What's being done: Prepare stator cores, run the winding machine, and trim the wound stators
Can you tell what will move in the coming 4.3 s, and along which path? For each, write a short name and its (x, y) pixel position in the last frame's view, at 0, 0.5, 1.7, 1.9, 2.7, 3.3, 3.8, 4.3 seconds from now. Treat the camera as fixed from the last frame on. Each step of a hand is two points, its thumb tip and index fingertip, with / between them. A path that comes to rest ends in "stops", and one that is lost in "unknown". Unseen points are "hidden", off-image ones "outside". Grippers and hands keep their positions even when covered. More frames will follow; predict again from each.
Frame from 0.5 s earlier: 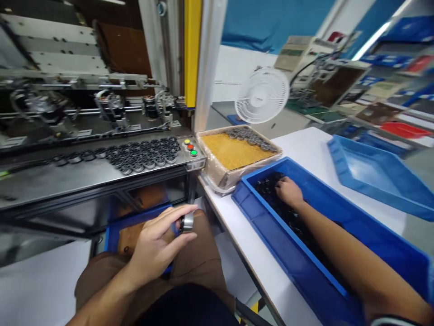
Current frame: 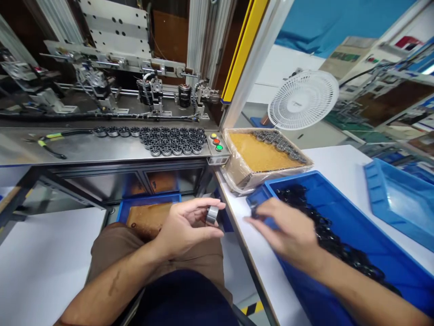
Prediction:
silver stator core: (212, 216) (217, 229) (218, 230) (220, 231) (225, 232) (179, 204) (130, 139) (107, 126)
black plastic end cap: (207, 215) (210, 228) (212, 230) (212, 230) hidden hidden hidden hidden
left hand: (225, 238)/(223, 204) (226, 250)/(226, 218) (228, 259)/(227, 218) (230, 261)/(228, 220) (225, 244)/(234, 218) (182, 200)/(187, 184) (141, 140)/(138, 134) (35, 153)/(38, 151)
right hand: (251, 215)/(258, 214) (229, 237)/(228, 230) (229, 240)/(225, 225) (229, 242)/(224, 225) (226, 235)/(224, 217) (226, 240)/(221, 217) unknown

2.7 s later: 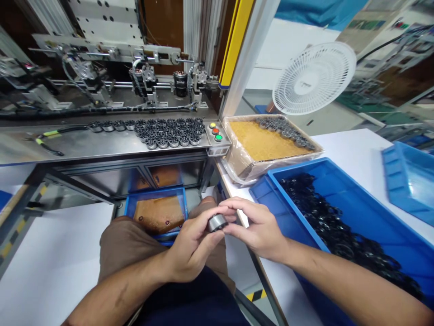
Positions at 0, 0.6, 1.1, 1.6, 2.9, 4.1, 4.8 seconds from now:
silver stator core: (216, 223) (176, 188) (128, 134) (133, 129) stops
green and black cutting pliers: (43, 140) (43, 140) (43, 140) (43, 140) outside outside outside
left hand: (220, 236)/(230, 209) (175, 191)/(180, 175) (135, 133)/(132, 127) (29, 151)/(32, 149) (41, 126)/(52, 133) (59, 133)/(62, 140) unknown

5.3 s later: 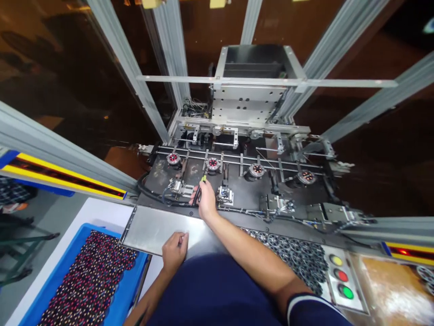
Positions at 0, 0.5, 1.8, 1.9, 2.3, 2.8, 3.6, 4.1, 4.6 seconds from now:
green and black cutting pliers: (203, 184) (203, 181) (257, 192) (257, 192) (258, 191) (324, 216) (317, 203) (323, 208) (199, 245)
left hand: (187, 236)/(185, 237) (187, 236)/(185, 237) (187, 237)/(185, 238) (187, 237)/(185, 238) (187, 237)/(185, 238) (187, 238)/(183, 237) (188, 239)/(184, 238) (188, 238)/(184, 238) (192, 243)/(195, 253)
right hand: (200, 179)/(197, 180) (204, 176)/(199, 179) (257, 190)/(253, 191) (258, 190)/(253, 191) (258, 190)/(252, 191) (329, 217)/(317, 212) (321, 201)/(311, 200) (330, 208)/(315, 206) (195, 258)/(196, 246)

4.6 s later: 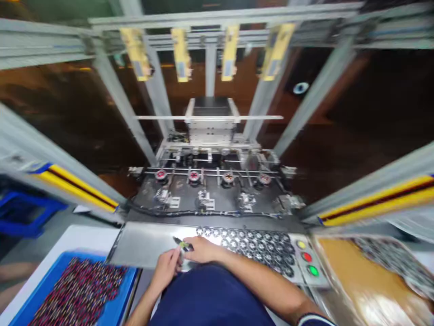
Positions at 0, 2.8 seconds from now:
right hand: (181, 258)/(182, 248) (192, 175)/(192, 174)

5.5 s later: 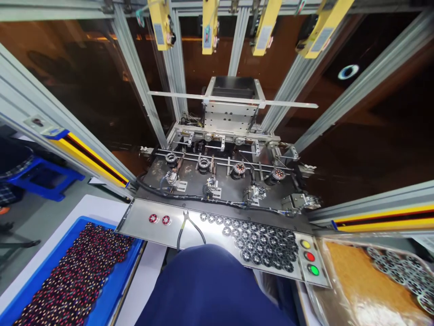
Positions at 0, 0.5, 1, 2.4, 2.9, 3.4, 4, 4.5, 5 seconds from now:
copper wound stator: (239, 168) (239, 168) (239, 168) (240, 172) (223, 166) (144, 232) (153, 224) stops
copper wound stator: (278, 173) (278, 173) (278, 173) (278, 178) (277, 177) (228, 197) (163, 225) stops
stator core with black caps: (203, 216) (203, 216) (203, 216) (203, 216) (203, 216) hidden hidden (202, 225) (184, 238)

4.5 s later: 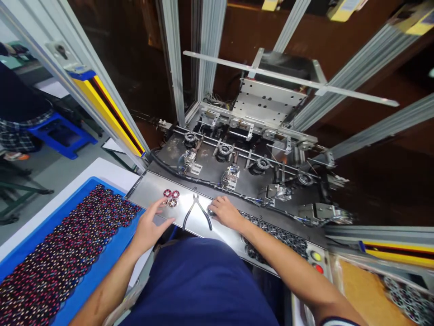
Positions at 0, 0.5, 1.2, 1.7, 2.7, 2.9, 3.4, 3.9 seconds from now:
stator core with black caps: (212, 211) (205, 221) (211, 236) (212, 224) (196, 164) (191, 130) (192, 137) (192, 137)
left hand: (173, 218)/(167, 198) (200, 219)/(210, 202) (211, 247)/(214, 227) (210, 234)/(214, 212) (171, 199)/(167, 183) (165, 195)/(157, 185) (168, 199)/(158, 189) (168, 199)/(160, 189)
right hand: (211, 216)/(210, 210) (207, 229)/(198, 215) (220, 242)/(216, 230) (218, 231)/(218, 220) (197, 163)/(197, 175) (190, 131)/(193, 136) (189, 138)/(188, 135) (188, 139)/(189, 137)

